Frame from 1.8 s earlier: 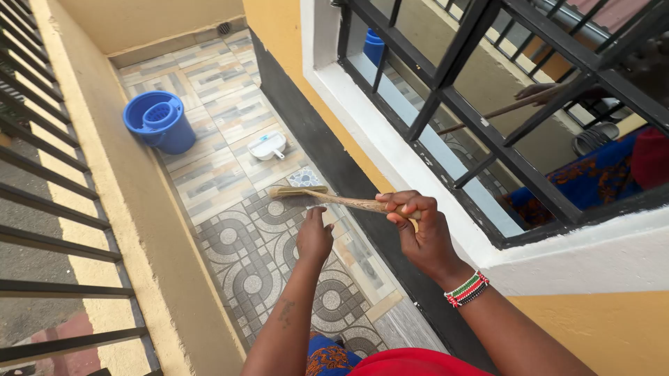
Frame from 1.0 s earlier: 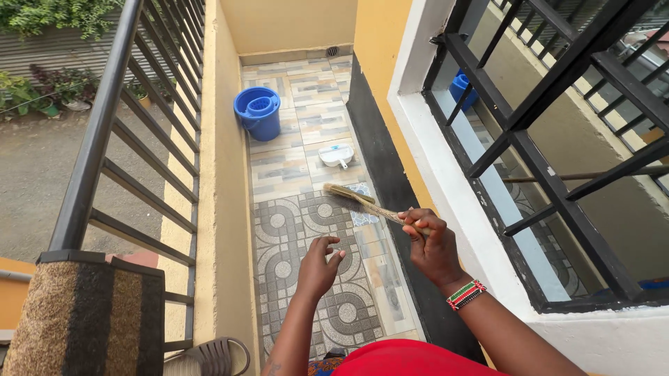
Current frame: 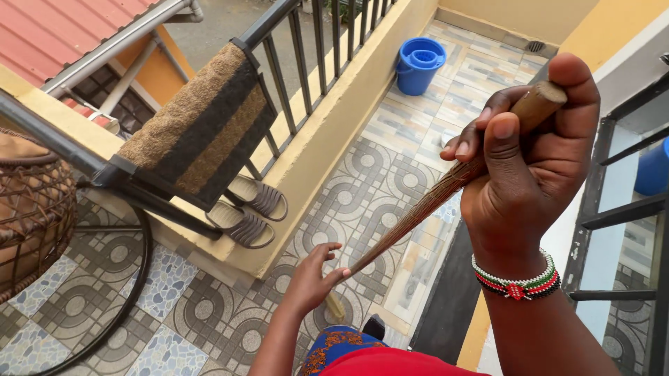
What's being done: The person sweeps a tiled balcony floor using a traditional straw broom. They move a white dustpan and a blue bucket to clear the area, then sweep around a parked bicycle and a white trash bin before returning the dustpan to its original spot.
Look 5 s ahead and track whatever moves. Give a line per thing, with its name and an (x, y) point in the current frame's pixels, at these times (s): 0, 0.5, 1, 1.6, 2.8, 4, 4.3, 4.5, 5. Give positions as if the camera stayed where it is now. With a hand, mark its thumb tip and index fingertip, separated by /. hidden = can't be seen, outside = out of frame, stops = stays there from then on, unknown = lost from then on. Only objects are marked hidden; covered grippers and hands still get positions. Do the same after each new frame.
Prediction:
wooden-handled broom: (402, 228) (377, 261) (413, 244) (413, 214) (250, 285) (406, 217) (421, 179) (417, 142) (410, 75)
left hand: (348, 272)/(339, 247) (355, 292)/(343, 278) (397, 249)/(399, 236) (365, 270)/(360, 252) (253, 290)/(248, 282) (390, 246)/(383, 242) (403, 205)/(396, 202) (401, 170)/(398, 164) (382, 143)/(379, 131)
right hand: (502, 128)/(543, 87) (448, 184)/(454, 157) (466, 228)/(482, 217) (416, 220)/(430, 220) (281, 246)/(306, 252) (483, 114)/(493, 111) (502, 78)/(513, 79) (470, 53)/(476, 70) (416, 88)/(428, 109)

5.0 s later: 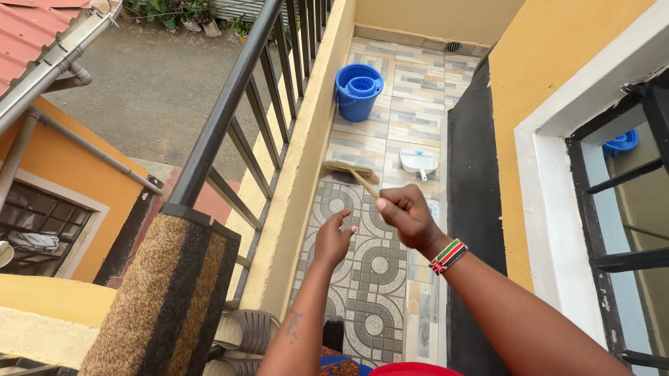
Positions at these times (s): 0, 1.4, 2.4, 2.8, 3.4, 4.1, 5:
wooden-handled broom: (366, 184) (404, 162) (427, 30) (445, 77) (446, 44) (453, 99) (427, 79)
left hand: (354, 225)/(347, 209) (383, 191)/(381, 179) (383, 129)/(383, 122) (430, 120)/(431, 114) (436, 81)/(440, 73) (432, 152)/(437, 146) (422, 115)/(425, 111)
right hand: (378, 201)/(399, 219) (469, 120)/(474, 149) outside/(471, 26) outside/(495, 19) outside/(492, 21) (508, 9)/(502, 34) (475, 37)/(450, 64)

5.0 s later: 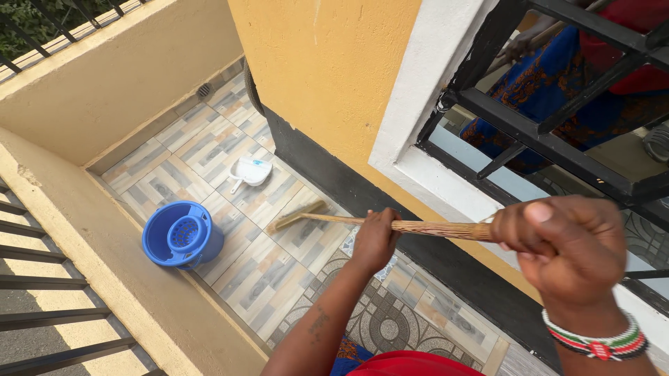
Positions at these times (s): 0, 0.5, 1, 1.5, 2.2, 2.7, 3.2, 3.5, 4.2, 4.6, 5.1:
wooden-handled broom: (410, 227) (387, 223) (432, 224) (467, 266) (395, 226) (333, 215) (328, 206) (303, 194) (316, 218) (241, 253) (183, 289)
white dustpan: (252, 171) (252, 171) (252, 171) (252, 171) (252, 171) (252, 171) (261, 192) (240, 191) (183, 219) stops
left hand: (400, 229)/(396, 222) (383, 228)/(378, 209) (416, 231)/(414, 220) (466, 298)/(464, 282) (379, 231)/(378, 221) (343, 229)/(334, 204) (323, 245)/(309, 233) (314, 261)/(299, 252) (277, 287)/(265, 280) (244, 307)/(238, 298) (226, 304)/(220, 296)
right hand: (549, 210)/(557, 260) (457, 203)/(475, 233) (609, 187)/(615, 243) (460, 180)/(488, 217) (463, 202)/(478, 237) (369, 220)/(395, 241) (377, 194)/(398, 209) (338, 187)/(360, 193) (306, 42)/(344, 70) (238, 128)/(273, 150) (127, 157)/(177, 169)

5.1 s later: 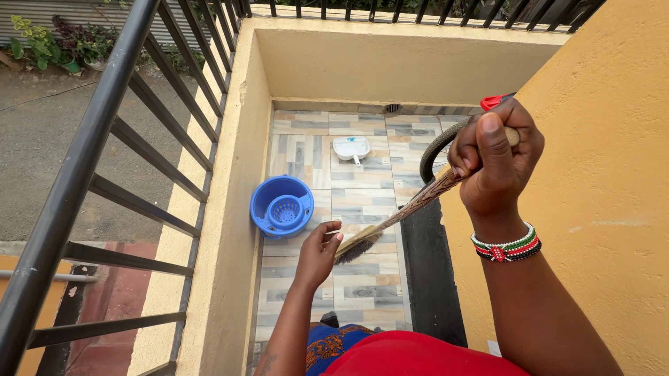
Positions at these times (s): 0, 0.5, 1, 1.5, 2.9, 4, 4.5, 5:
wooden-handled broom: (399, 216) (464, 249) outside outside (432, 193) (359, 180) (367, 139) (394, 96)
left hand: (341, 234)/(340, 224) (341, 259)/(335, 248) (367, 343)/(354, 329) outside (413, 200)/(402, 199) (349, 202)/(339, 205) (360, 163)/(351, 163) (390, 136)/(380, 141)
right hand: (493, 114)/(488, 146) (553, 158)/(526, 156) outside (621, 342)/(574, 322) (542, 106)/(569, 97) (436, 69)/(451, 67) (391, 69)/(409, 83) outside

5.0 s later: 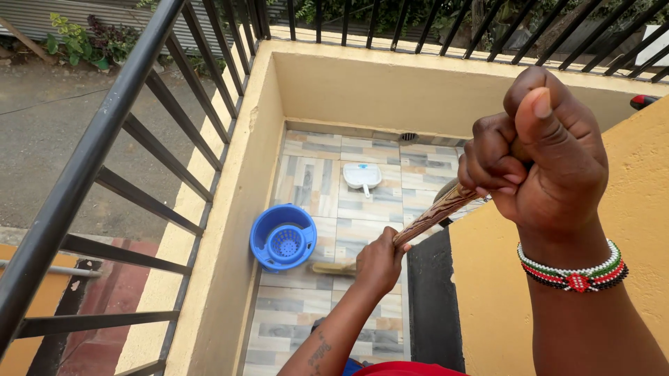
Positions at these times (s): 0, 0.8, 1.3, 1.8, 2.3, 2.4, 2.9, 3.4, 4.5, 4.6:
wooden-handled broom: (416, 228) (349, 162) (350, 133) (345, 151) (308, 164) (310, 161) (326, 163) (304, 185) (285, 184) (298, 158)
blue mop bucket: (283, 237) (283, 237) (283, 237) (283, 237) (283, 237) (283, 237) (250, 260) (236, 318) (171, 322) (171, 322)
left hand: (409, 243)/(395, 245) (346, 182)/(338, 180) (352, 158)/(340, 167) (354, 182)/(338, 185) (311, 177)/(303, 178) (314, 175)/(304, 178) (327, 180)/(314, 193) (310, 206)/(296, 219) (305, 190)/(295, 189) (314, 186)/(297, 188)
right hand: (553, 99)/(528, 135) (403, 88)/(401, 131) outside/(400, 54) (350, 24)/(362, 76) (313, 96)/(328, 140) (318, 91)/(332, 135) (354, 47)/(363, 93) (313, 52)/(339, 100) (217, 120)/(250, 147) (274, 29)/(300, 75)

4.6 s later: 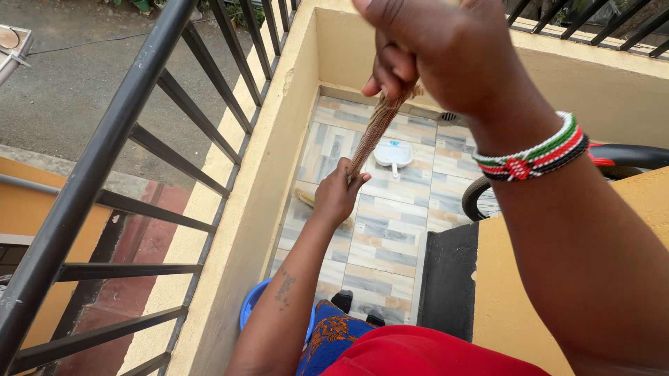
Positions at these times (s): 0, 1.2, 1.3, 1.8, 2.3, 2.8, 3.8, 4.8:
wooden-handled broom: (364, 149) (371, 73) (394, 55) (447, 42) (486, 17) (457, 52) (514, 26) (488, 5)
left hand: (367, 176)/(349, 177) (372, 105)/(366, 97) (384, 105)/(374, 103) (428, 100)/(420, 97) (458, 75)/(451, 72) (432, 99)/(427, 94) (499, 65)/(495, 59) (478, 57)/(473, 61)
right hand: (383, 9)/(401, 62) outside outside outside outside outside outside outside

